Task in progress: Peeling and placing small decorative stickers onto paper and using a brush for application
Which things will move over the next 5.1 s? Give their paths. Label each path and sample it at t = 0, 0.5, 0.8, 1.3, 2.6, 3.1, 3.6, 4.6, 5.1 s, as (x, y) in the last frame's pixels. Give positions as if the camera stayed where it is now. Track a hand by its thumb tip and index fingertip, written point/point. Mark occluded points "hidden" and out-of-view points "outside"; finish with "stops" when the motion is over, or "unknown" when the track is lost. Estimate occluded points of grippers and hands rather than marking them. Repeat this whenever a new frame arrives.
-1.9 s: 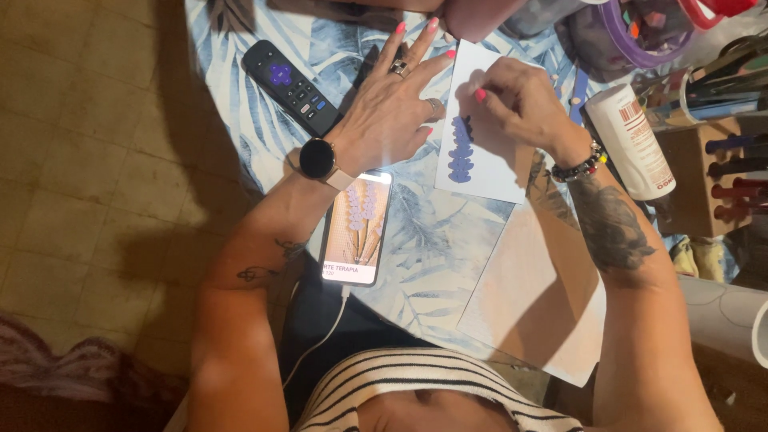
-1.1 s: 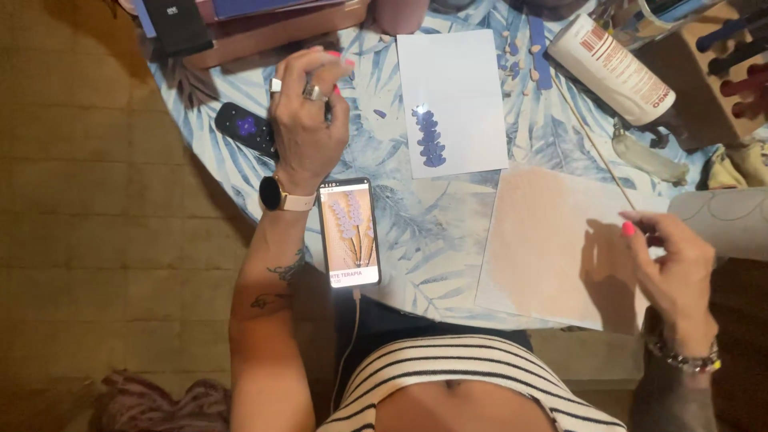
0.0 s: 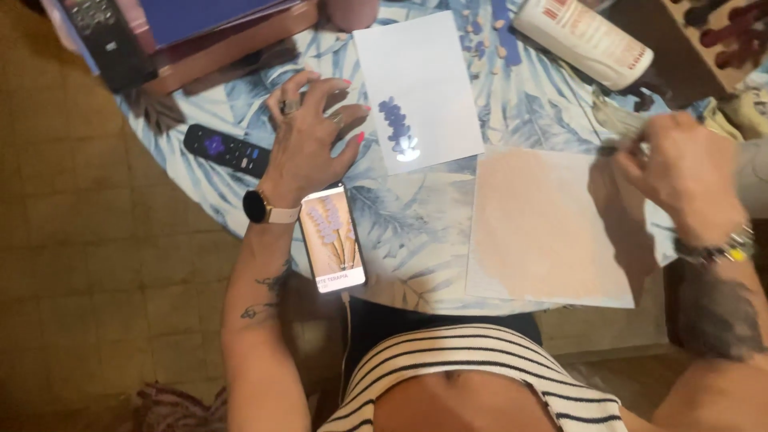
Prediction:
long thin wooden stick: (590, 96) (605, 51) (469, 42) (466, 41) (466, 41) (468, 43) (488, 44) stops
left hand: (356, 135)/(365, 118) (360, 138)/(364, 119) (358, 139)/(363, 117) (352, 139)/(358, 116) (371, 147)/(368, 120) (375, 149)/(368, 117) (374, 150)/(368, 117) (380, 152)/(372, 109) (382, 152)/(373, 111)
right hand: (616, 152)/(645, 150) (572, 77)/(593, 77) (435, 65)/(437, 69) (416, 74)/(416, 88) (417, 70)/(419, 79) (418, 72)/(419, 82) (419, 82)/(416, 82) (422, 76)/(420, 79) (422, 75)/(421, 80)

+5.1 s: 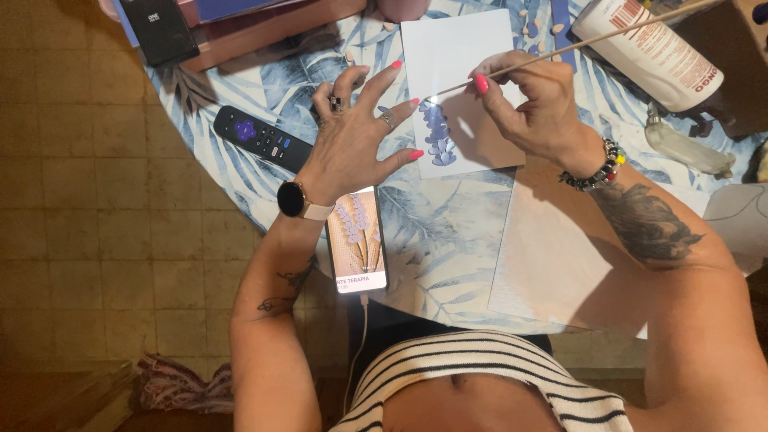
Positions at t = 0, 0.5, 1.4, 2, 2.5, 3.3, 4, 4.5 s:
long thin wooden stick: (562, 50) (563, 51) (640, 104) (616, 125) hidden hidden (692, 234) (692, 234)
left hand: (418, 153)/(414, 109) (418, 153)/(416, 110) (388, 108)/(393, 82) (379, 92)/(380, 73) (327, 83)/(338, 63) (329, 80)/(338, 62) (677, 249)/(737, 245) (629, 385)/(656, 368)
right hand: (477, 77)/(474, 81) (479, 79)/(475, 82) (676, 168)/(689, 173) (655, 146)/(681, 147) (579, 88)/(571, 78) (574, 84)/(570, 80) (611, 316)/(609, 312) (609, 325)/(625, 311)

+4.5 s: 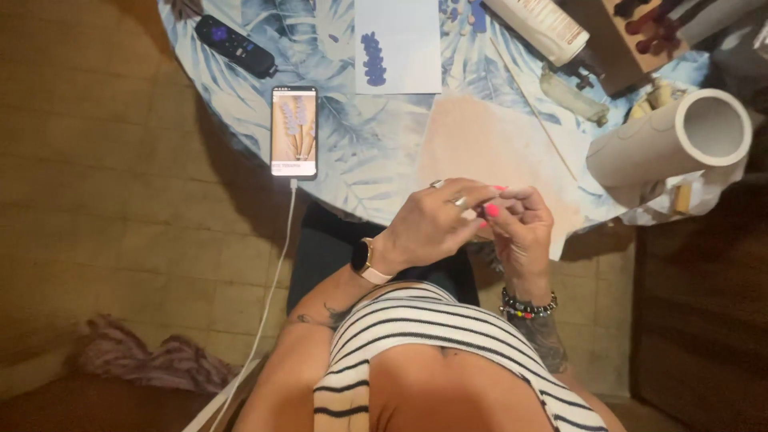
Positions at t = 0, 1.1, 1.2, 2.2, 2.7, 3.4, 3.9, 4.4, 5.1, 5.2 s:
small purple petal sticker: hidden (432, 188) (433, 187) hidden hidden hidden (476, 203) (473, 200) (464, 200) (463, 199)
left hand: (485, 222)/(497, 192) (432, 192)/(432, 182) (432, 192)/(432, 182) (464, 260)/(470, 215) (461, 263)/(469, 214) (461, 266)/(471, 215) (469, 210)/(480, 185) (467, 206)/(476, 187) (467, 206)/(468, 192) (466, 205)/(468, 192)
right hand: (491, 206)/(505, 197) (446, 186)/(434, 194) (439, 185)/(424, 195) (496, 211)/(505, 216) (497, 219)/(508, 222) (581, 235)/(584, 239) (482, 199)/(471, 213) (482, 193)/(476, 220) (471, 193)/(463, 217) (471, 193)/(461, 216)

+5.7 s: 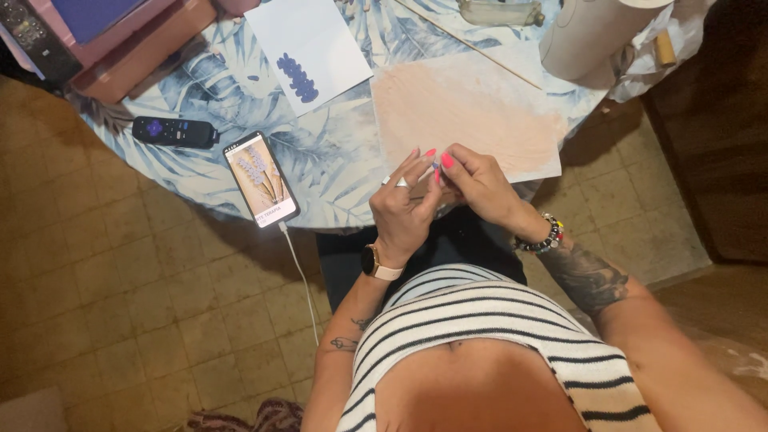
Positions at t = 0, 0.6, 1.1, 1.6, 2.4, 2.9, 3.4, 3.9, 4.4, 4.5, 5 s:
left hand: (435, 174)/(433, 158) (457, 196)/(446, 164) (469, 216)/(449, 171) (467, 215)/(443, 166) (468, 221)/(444, 166) (465, 225)/(447, 168) (474, 217)/(447, 162) (432, 164)/(427, 143) (433, 160)/(426, 147) stops
right hand: (443, 159)/(442, 179) (471, 156)/(479, 157) (399, 90)/(411, 90) (430, 111)/(440, 112) (421, 105)/(431, 105) (414, 91)/(422, 93) (504, 116)/(508, 118) (434, 141)/(439, 167) (439, 148)/(443, 182) (440, 147)/(443, 182) (434, 149)/(437, 178)

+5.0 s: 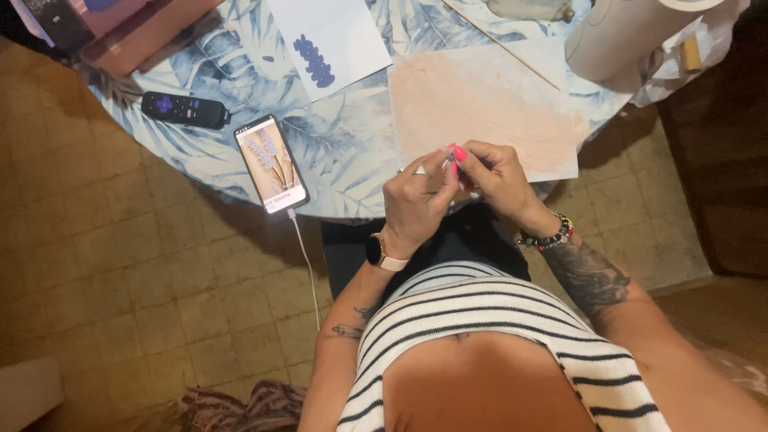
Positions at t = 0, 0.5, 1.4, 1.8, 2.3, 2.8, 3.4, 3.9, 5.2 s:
small purple petal sticker: (451, 156) (449, 158) hidden hidden (468, 162) (470, 164) hidden hidden hidden
left hand: (452, 164)/(452, 148) (449, 168)/(446, 152) (484, 214)/(468, 163) (480, 193)/(466, 160) (464, 171)/(464, 158) (466, 174)/(459, 156) (472, 196)/(456, 154) (480, 206)/(454, 155) (479, 207)/(455, 151)
right hand: (455, 149)/(455, 178) (452, 153)/(456, 176) (445, 104)/(461, 107) (531, 149)/(528, 144) (473, 157)/(481, 178) (474, 156)/(479, 176) (434, 83)/(443, 88) (451, 106)/(461, 111) (448, 84)/(456, 86)

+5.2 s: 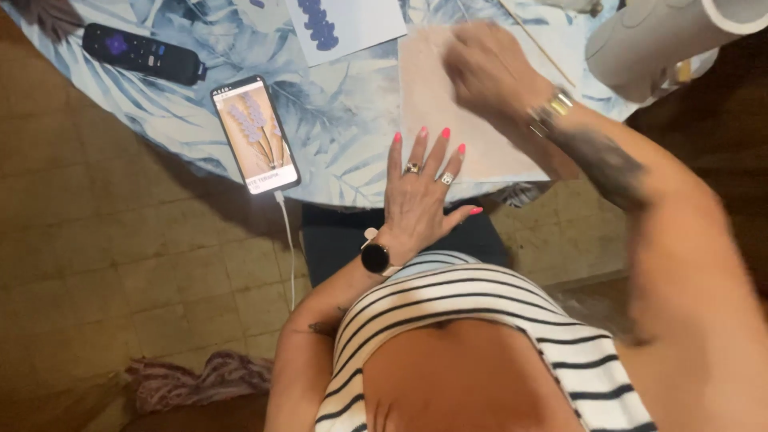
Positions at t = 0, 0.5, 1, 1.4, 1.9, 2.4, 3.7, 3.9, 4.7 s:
small purple petal sticker: hidden hidden hidden (491, 165) (489, 162) (484, 165) (477, 155) (473, 156) hidden
left hand: (479, 212)/(462, 150) (478, 213)/(461, 152) (480, 213)/(463, 153) (488, 180)/(491, 152) (488, 171)/(488, 153) (485, 176)/(488, 162) (474, 172)/(475, 145) (473, 168)/(476, 145) (474, 175)/(471, 154)
right hand: (460, 73)/(468, 77) (491, 125)/(500, 124) (550, 153)/(553, 154) (498, 155)/(496, 173) (500, 159)/(494, 192) (490, 159)/(485, 186) (484, 145)/(482, 174) (478, 147)/(475, 176) (482, 146)/(484, 165)

